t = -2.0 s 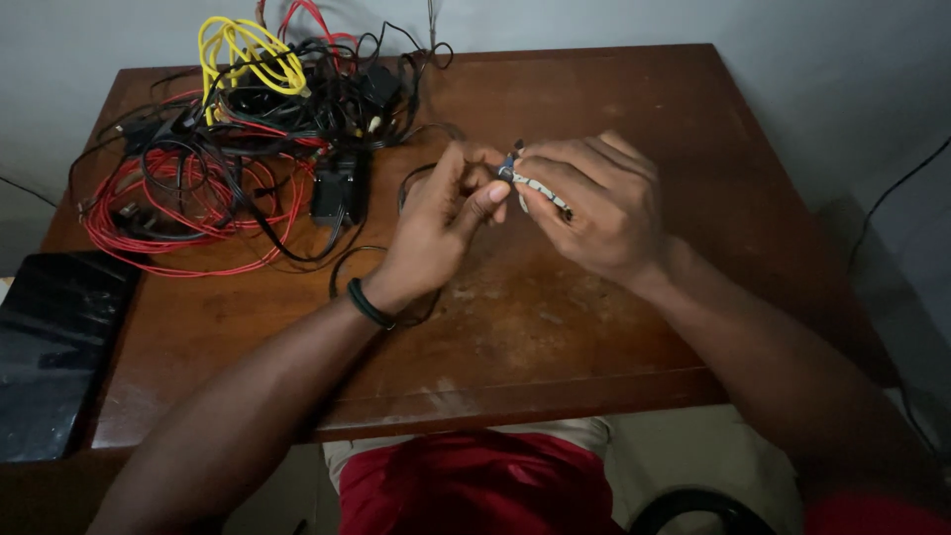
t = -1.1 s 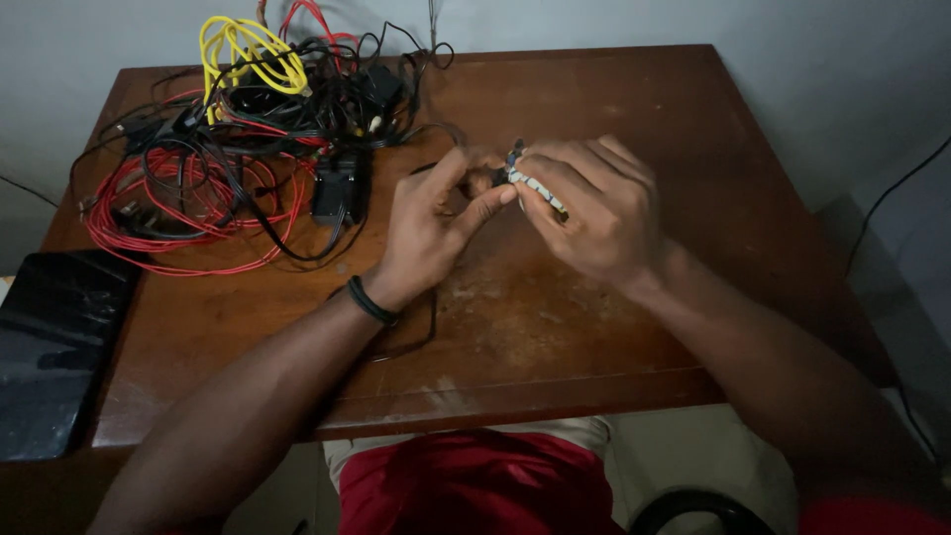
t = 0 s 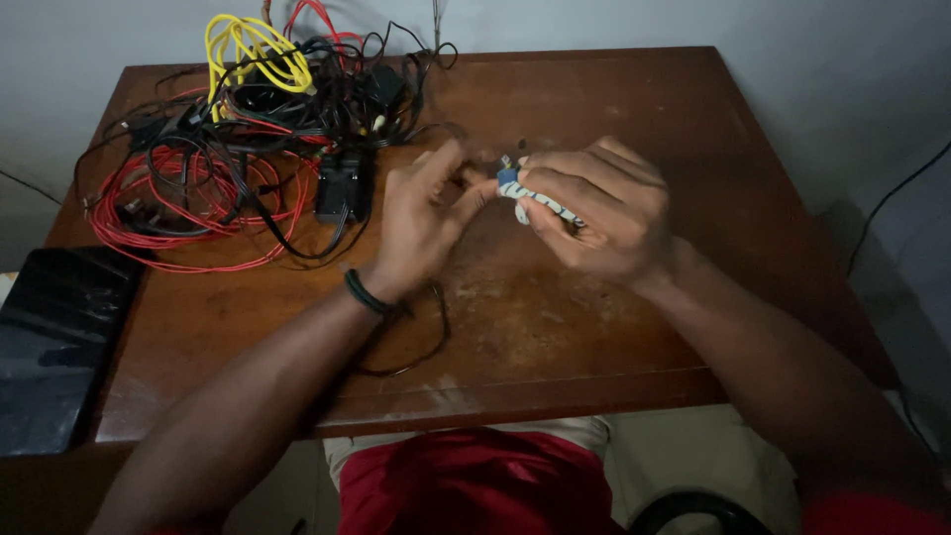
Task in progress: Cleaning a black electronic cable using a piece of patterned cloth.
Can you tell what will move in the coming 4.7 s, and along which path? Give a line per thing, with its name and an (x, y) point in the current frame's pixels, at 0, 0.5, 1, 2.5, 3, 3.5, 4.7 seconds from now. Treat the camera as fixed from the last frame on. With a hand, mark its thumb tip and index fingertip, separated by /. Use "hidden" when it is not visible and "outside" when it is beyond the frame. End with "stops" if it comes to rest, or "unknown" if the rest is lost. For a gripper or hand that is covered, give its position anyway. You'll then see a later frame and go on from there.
blue, yellow and white patterned cloth: (533, 199) (545, 177) (536, 180) (529, 188) (529, 222) (534, 228) (541, 213)
short black cable: (446, 321) (466, 324) (467, 324) (454, 306) (453, 324) (452, 324) (459, 310)
left hand: (498, 187)/(486, 159) (502, 184)/(490, 165) (504, 186)/(492, 182) (512, 196)/(504, 200) (514, 208)/(486, 211) (517, 213)/(493, 221) (515, 189)/(516, 188)
right hand: (528, 198)/(528, 180) (536, 167)/(544, 144) (529, 182)/(535, 161) (525, 177)/(529, 154) (519, 186)/(518, 168) (521, 193)/(524, 182) (539, 171)/(539, 153)

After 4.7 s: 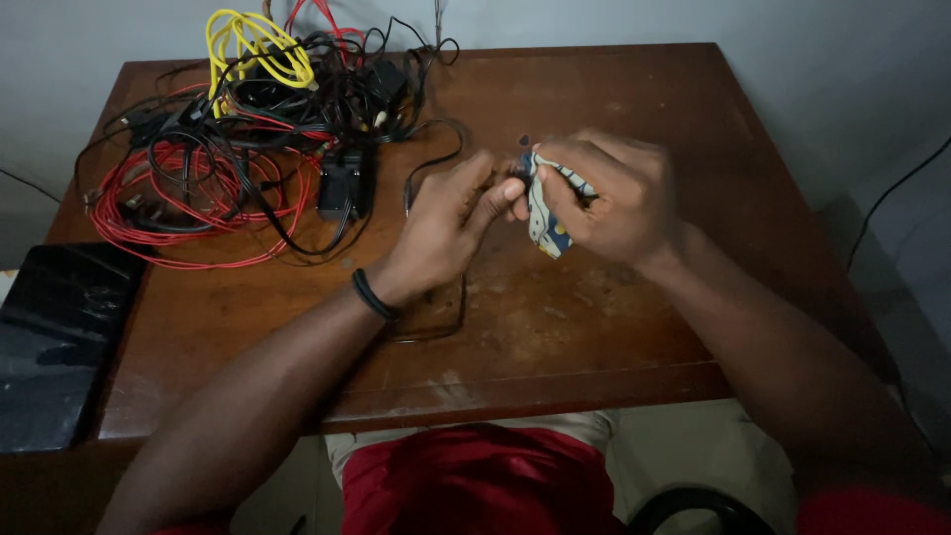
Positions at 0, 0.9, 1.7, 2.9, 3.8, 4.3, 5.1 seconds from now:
blue, yellow and white patterned cloth: (545, 210) (539, 217) (547, 235) (554, 242) (551, 227) (550, 235) (557, 246)
short black cable: (462, 306) (496, 316) (509, 310) (514, 311) (498, 321) (476, 326) (474, 337)
left hand: (519, 185)/(520, 184) (522, 195)/(496, 172) (523, 204)/(498, 195) (527, 202)/(495, 196) (516, 185)/(482, 195) (521, 191)/(488, 195) (526, 204)/(495, 191)
right hand: (543, 166)/(544, 148) (537, 174)/(534, 152) (534, 183)/(533, 171) (535, 185)/(533, 174) (538, 178)/(542, 163) (525, 187)/(525, 168) (531, 182)/(533, 169)

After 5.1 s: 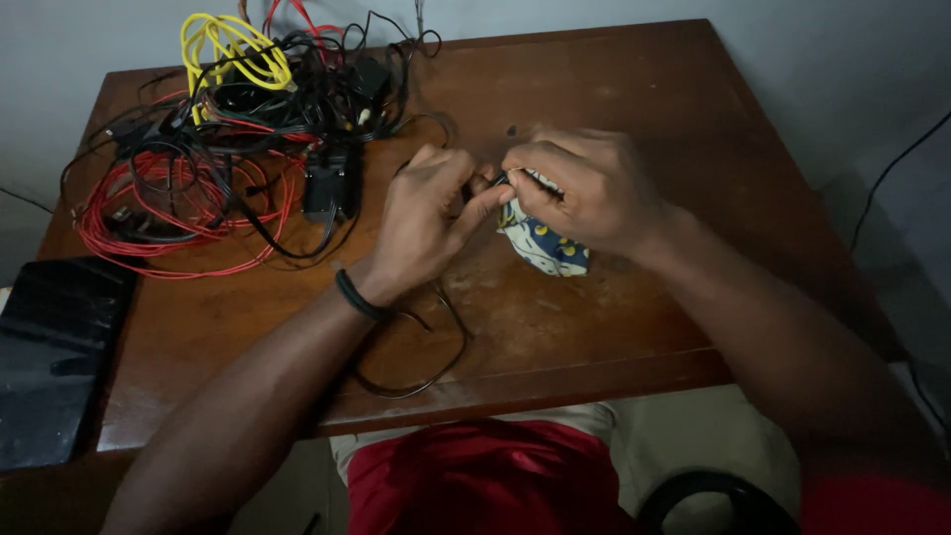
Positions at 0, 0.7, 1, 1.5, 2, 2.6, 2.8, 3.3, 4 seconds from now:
blue, yellow and white patterned cloth: (542, 238) (541, 238) (541, 239) (542, 239) (541, 232) (546, 201) (548, 191) (516, 160) (504, 165)
short black cable: (464, 333) (466, 334) (468, 333) (468, 333) (474, 330) (447, 298) (444, 295) (450, 273) (442, 260)
left hand: (510, 197)/(478, 185) (509, 194)/(479, 183) (511, 197)/(478, 187) (512, 194)/(479, 185) (500, 181)/(479, 197) (488, 170)/(491, 169) (510, 188)/(522, 186) (464, 144)/(482, 151) (452, 130)/(476, 146)
right hand: (514, 174)/(515, 161) (518, 169)/(511, 155) (518, 176)/(512, 162) (517, 173)/(513, 159) (523, 171)/(526, 159) (554, 122)/(565, 103) (561, 105)/(577, 88) (513, 168)/(513, 80) (504, 203)/(497, 160)

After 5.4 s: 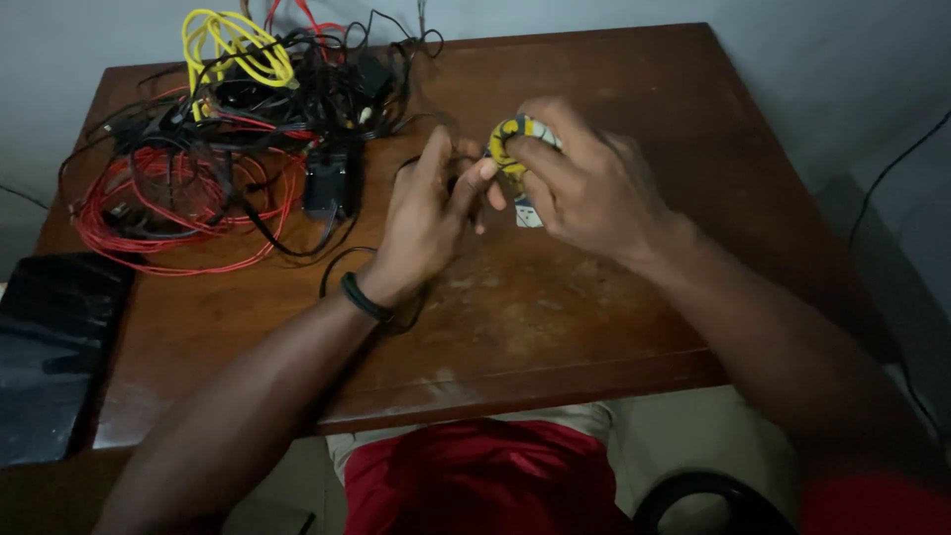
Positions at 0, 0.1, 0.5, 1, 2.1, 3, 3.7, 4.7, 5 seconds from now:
blue, yellow and white patterned cloth: (514, 158) (515, 158) (517, 172) (528, 154) (514, 167) (519, 169) (538, 159) (541, 170) (566, 130)
short black cable: (421, 305) (425, 303) (433, 296) (349, 231) (359, 228) (370, 209) (358, 218) (488, 223) (479, 226)
left hand: (489, 161)/(483, 161) (491, 161)/(485, 169) (485, 159)/(488, 144) (468, 149)/(478, 138) (498, 187)/(493, 114) (506, 190)/(487, 111) (482, 160)/(485, 162) (487, 158)/(475, 152) (449, 140)/(460, 136)
right hand: (528, 163)/(517, 145) (529, 161)/(520, 143) (521, 170)/(513, 145) (531, 141)/(552, 110) (526, 173)/(515, 144) (529, 172)/(519, 141) (531, 162)/(532, 116) (524, 175)/(533, 118) (583, 106)/(598, 47)

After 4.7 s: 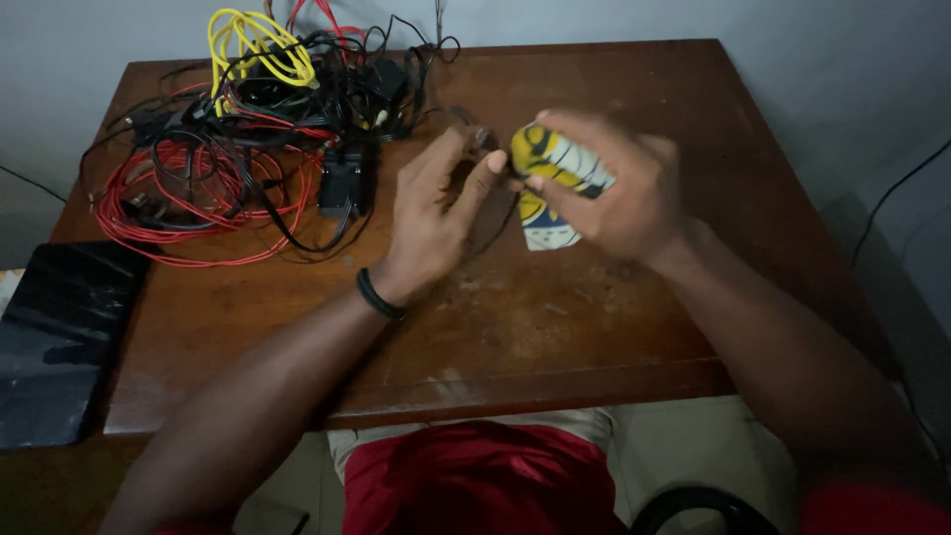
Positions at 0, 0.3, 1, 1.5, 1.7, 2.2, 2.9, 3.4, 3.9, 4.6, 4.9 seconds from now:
blue, yellow and white patterned cloth: (556, 172) (581, 134) (549, 185) (573, 169) (567, 182) (550, 211) (587, 187) (585, 192) (562, 202) (593, 196) (591, 195)
short black cable: (502, 223) (493, 227) (491, 152) (529, 152) (518, 169) (502, 171) (540, 150) (527, 157) (527, 176) (583, 195) (496, 86)
left hand: (503, 159)/(491, 153) (466, 141)/(478, 137) (501, 164)/(494, 149) (477, 152)/(478, 151) (488, 161)/(489, 157) (509, 177)/(509, 175) (498, 190)/(502, 195) (501, 171)/(463, 142) (526, 203)/(494, 213) (548, 303)/(539, 309) (366, 113)/(411, 117)
right hand: (539, 177)/(550, 121) (600, 110)/(616, 53) (538, 192)/(526, 132) (559, 182)/(559, 144) (554, 195)/(536, 139) (517, 199)/(522, 158) (557, 159)/(559, 122) (554, 165)/(552, 129) (548, 172)/(527, 139) (558, 168)/(574, 143) (563, 168)/(594, 149)

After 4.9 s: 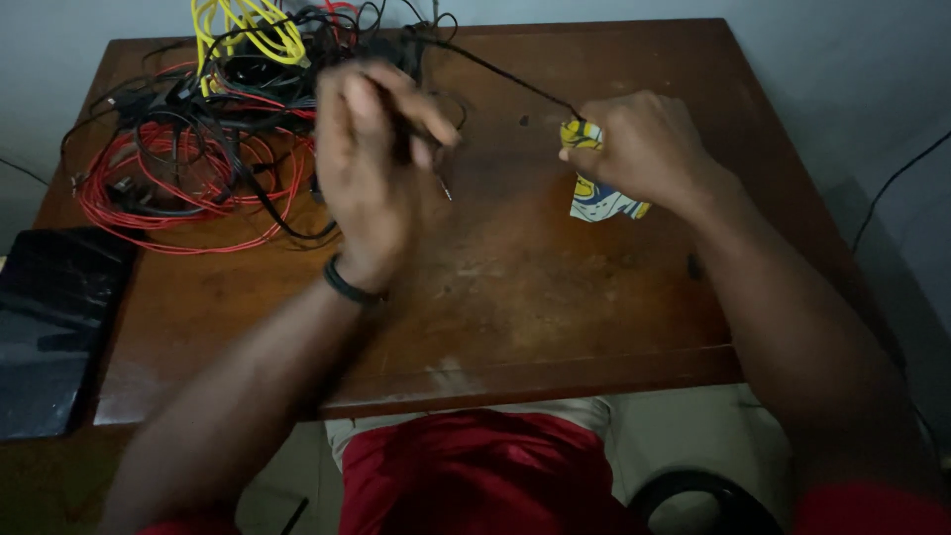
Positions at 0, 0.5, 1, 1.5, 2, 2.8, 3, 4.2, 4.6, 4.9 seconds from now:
blue, yellow and white patterned cloth: (593, 184) (574, 199) (537, 261) (559, 206) (572, 223) stops
short black cable: (498, 71) (532, 35) (516, 140) (430, 112) (487, 152) (505, 228) (554, 190) (522, 207) (515, 221) (583, 252)
left hand: (364, 96)/(411, 102) (423, 96)/(435, 93) (518, 171)/(525, 158) (459, 113)/(469, 141) (515, 175)/(521, 180) (501, 162)/(529, 169) (509, 176)/(541, 203) (506, 163)/(518, 116) (506, 171)/(507, 145) (495, 157)/(507, 167)
right hand: (565, 157)/(596, 138) (542, 175)/(584, 158) (503, 244)/(526, 210) (524, 180)/(546, 138) (542, 164)/(540, 127) (530, 166)/(522, 158) (557, 139)/(540, 133) (513, 225)/(535, 208) (502, 239)/(503, 219) (516, 190)/(523, 173)

